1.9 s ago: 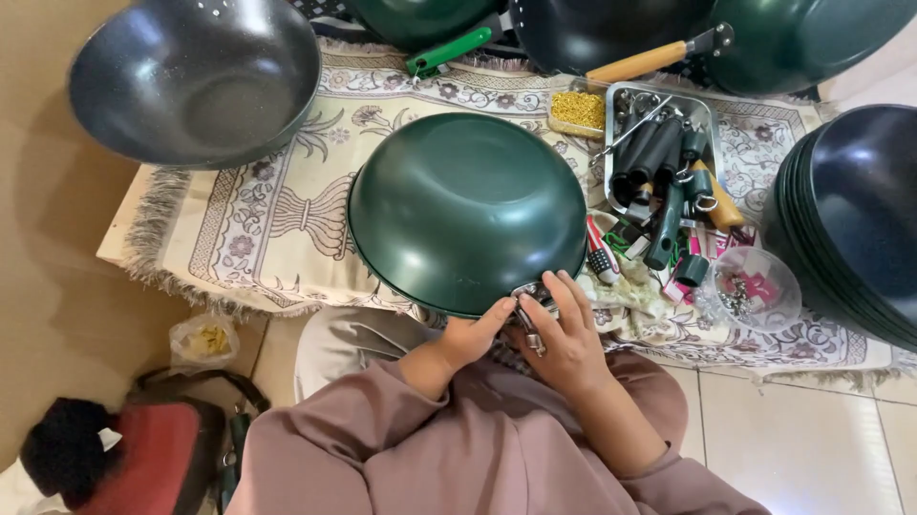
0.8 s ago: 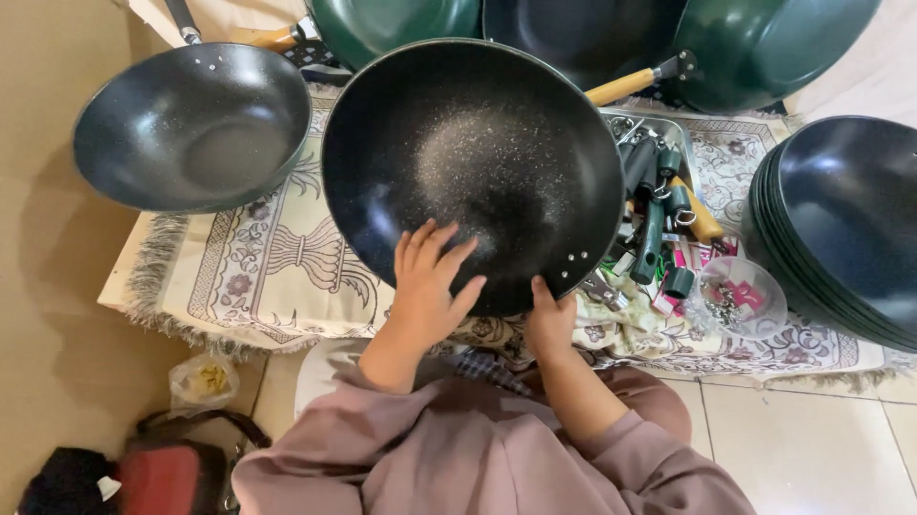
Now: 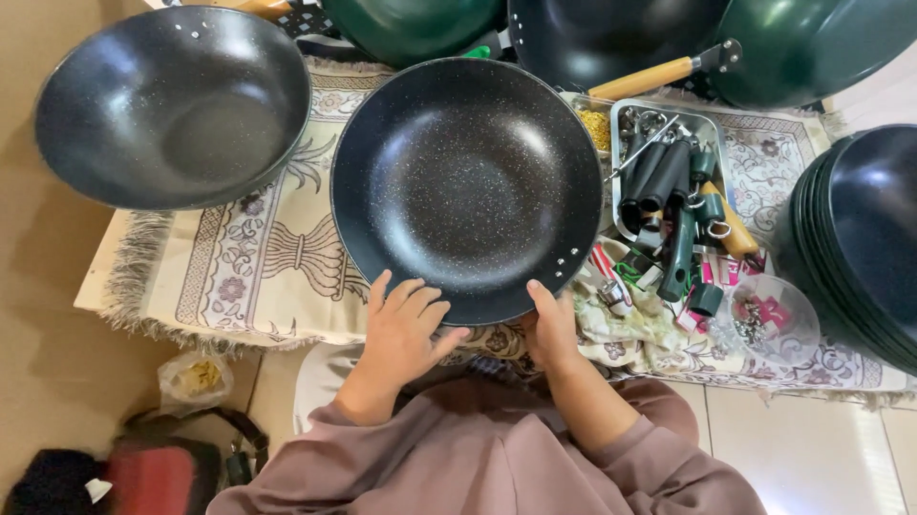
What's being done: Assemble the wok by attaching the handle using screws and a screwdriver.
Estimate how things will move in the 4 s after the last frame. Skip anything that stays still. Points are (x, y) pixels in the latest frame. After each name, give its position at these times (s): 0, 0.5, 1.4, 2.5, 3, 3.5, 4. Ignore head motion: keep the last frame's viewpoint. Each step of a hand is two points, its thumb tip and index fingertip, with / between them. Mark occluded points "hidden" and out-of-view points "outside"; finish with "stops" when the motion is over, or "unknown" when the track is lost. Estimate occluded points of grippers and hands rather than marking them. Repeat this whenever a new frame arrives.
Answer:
green wok with black speckled interior: (466, 190) (438, 197) (438, 252) (404, 252) (422, 254) (448, 262) (463, 266)
red flag-patterned screwdriver: (605, 269) (605, 269) (605, 269) (566, 272) (631, 234) (642, 213) (471, 182)
left hand: (468, 329)/(446, 305) (435, 319)/(409, 305) (453, 406)/(461, 370) (306, 272)/(276, 226) (316, 324)/(305, 297) (336, 324)/(290, 255) (405, 176)/(400, 150)
right hand: (530, 273)/(539, 272) (530, 295)/(521, 278) (551, 350)/(532, 317) (561, 309)/(572, 275) (642, 273)/(653, 238) (642, 240)/(661, 211) (492, 199)/(500, 166)

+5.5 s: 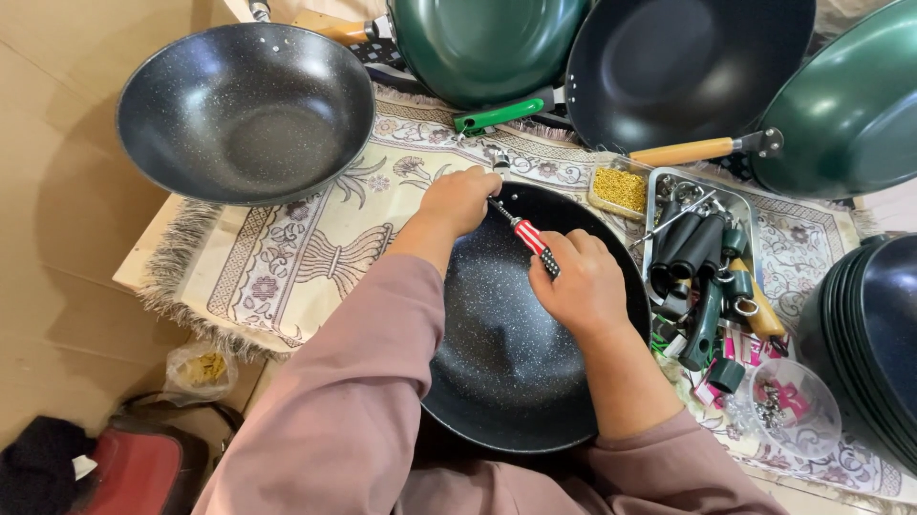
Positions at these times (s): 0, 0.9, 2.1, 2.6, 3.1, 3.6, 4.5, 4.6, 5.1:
right hand: (538, 252)/(544, 237) (540, 253)/(545, 235) (538, 272)/(531, 256) (530, 274)/(532, 257) (534, 283)/(523, 263) (524, 281)/(523, 259) (548, 265)/(559, 249) stops

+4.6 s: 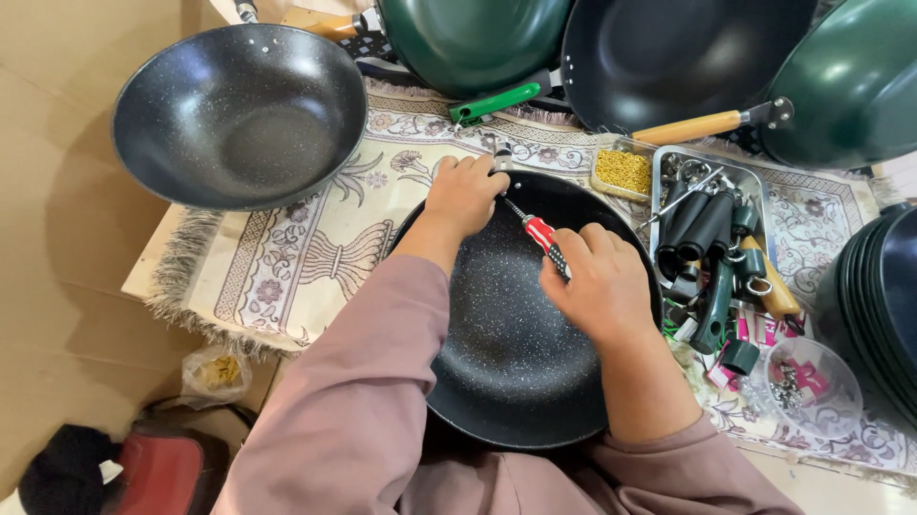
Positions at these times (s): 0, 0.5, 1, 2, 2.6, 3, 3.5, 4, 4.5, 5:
left hand: (491, 194)/(496, 189) (491, 193)/(499, 190) (493, 196)/(500, 192) (492, 195)/(498, 193) (492, 192)/(499, 189) (495, 188)/(499, 188) (493, 190)/(497, 189) (491, 173)/(494, 175) (504, 193)/(514, 177) (505, 186)/(510, 181)
right hand: (547, 252)/(559, 235) (545, 248)/(554, 232) (540, 247)/(549, 231) (546, 269)/(528, 254) (538, 250)/(547, 230) (541, 265)/(528, 247) (529, 263)/(524, 236) (554, 255)/(553, 236) (547, 252)/(549, 233) (543, 254)/(544, 234)

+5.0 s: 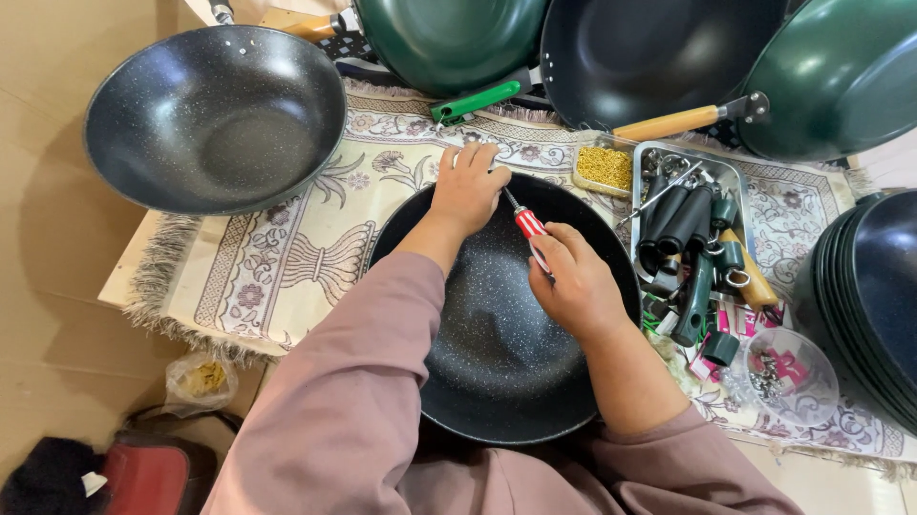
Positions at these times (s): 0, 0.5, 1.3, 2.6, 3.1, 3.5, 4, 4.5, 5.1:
green wok with black speckled interior: (504, 308) (504, 307) (502, 307) (490, 305) (494, 312) (494, 312) (492, 307) (483, 319) (433, 319)
red flag-patterned screwdriver: (529, 225) (525, 224) (521, 227) (536, 225) (656, 271) (633, 292) (632, 295) (615, 304) (594, 317)
left hand: (495, 187)/(499, 182) (493, 181)/(499, 184) (494, 181)/(498, 185) (486, 185)/(492, 185) (446, 267)/(454, 241) (390, 338)/(374, 303) (378, 355)/(376, 323) (356, 341)/(357, 317) (411, 421)/(411, 393)
right hand: (534, 256)/(535, 236) (530, 254)/(527, 245) (526, 263)/(527, 242) (551, 241)/(561, 228) (671, 299)/(683, 282) (632, 317)/(648, 301) (627, 310)/(646, 296) (620, 346)/(617, 317) (555, 409)/(543, 396)

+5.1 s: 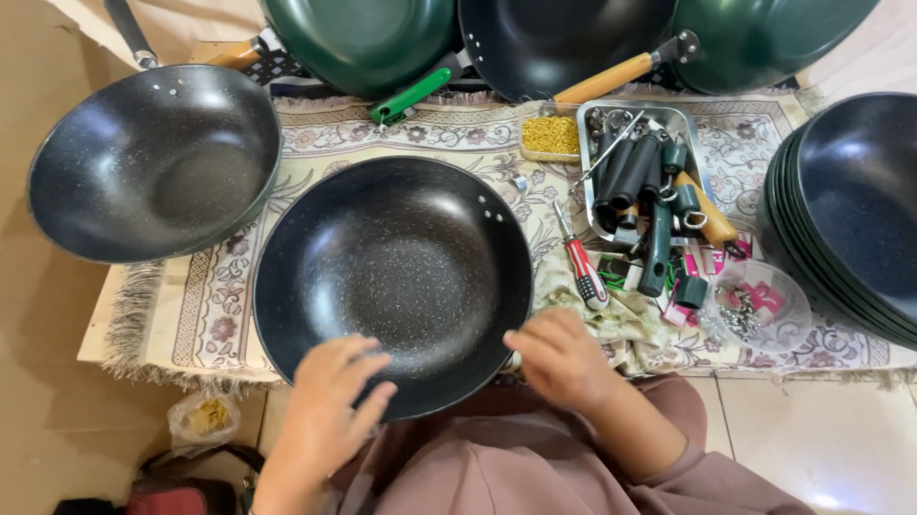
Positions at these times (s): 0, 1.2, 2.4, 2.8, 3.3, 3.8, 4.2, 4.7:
green wok with black speckled interior: (393, 286) (384, 274) (365, 277) (356, 285) (357, 273) stops
black wok handle: (635, 170) (635, 170) (660, 223) (611, 332) (567, 375) (585, 384) (592, 379) (583, 374)
left hand: (389, 386)/(385, 360) (454, 407)/(457, 374) (464, 396)/(471, 374) (489, 366)/(495, 331) (530, 384)/(538, 354) (513, 368)/(508, 346) (506, 359)/(508, 335) (493, 335)/(497, 338)
right hand: (525, 349)/(510, 338) (523, 334)/(523, 321) (674, 253)/(691, 238) (644, 370)/(666, 346) (591, 400)/(600, 373) (601, 408)/(614, 376) (613, 404)/(619, 372) (604, 395)/(607, 367)

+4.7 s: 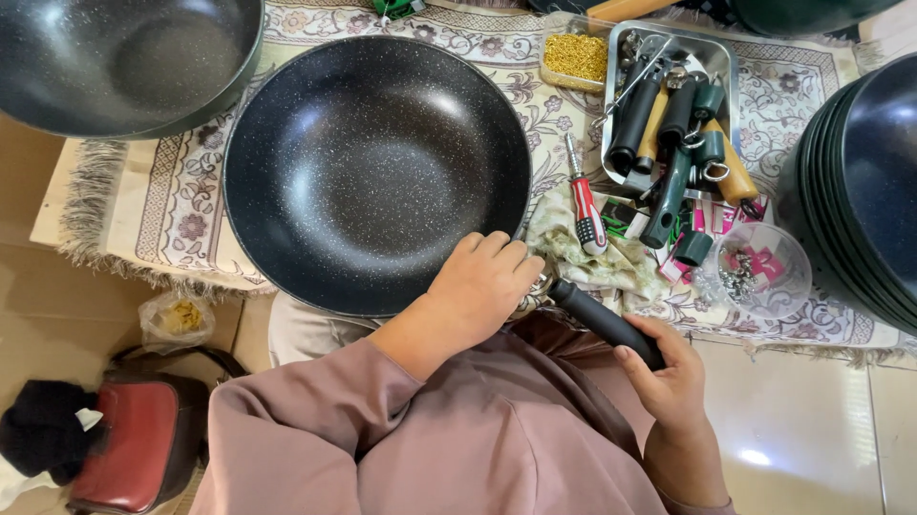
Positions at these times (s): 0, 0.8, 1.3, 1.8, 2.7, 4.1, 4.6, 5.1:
black wok handle: (608, 323) (600, 317) (591, 321) (590, 320) (589, 319) (579, 323) stops
right hand: (621, 347)/(628, 320) (619, 341)/(626, 311) (607, 340)/(617, 312) (605, 342)/(615, 316) (604, 341)/(611, 316) (596, 344)/(599, 319) (599, 352)/(603, 325) (588, 349)/(600, 321)

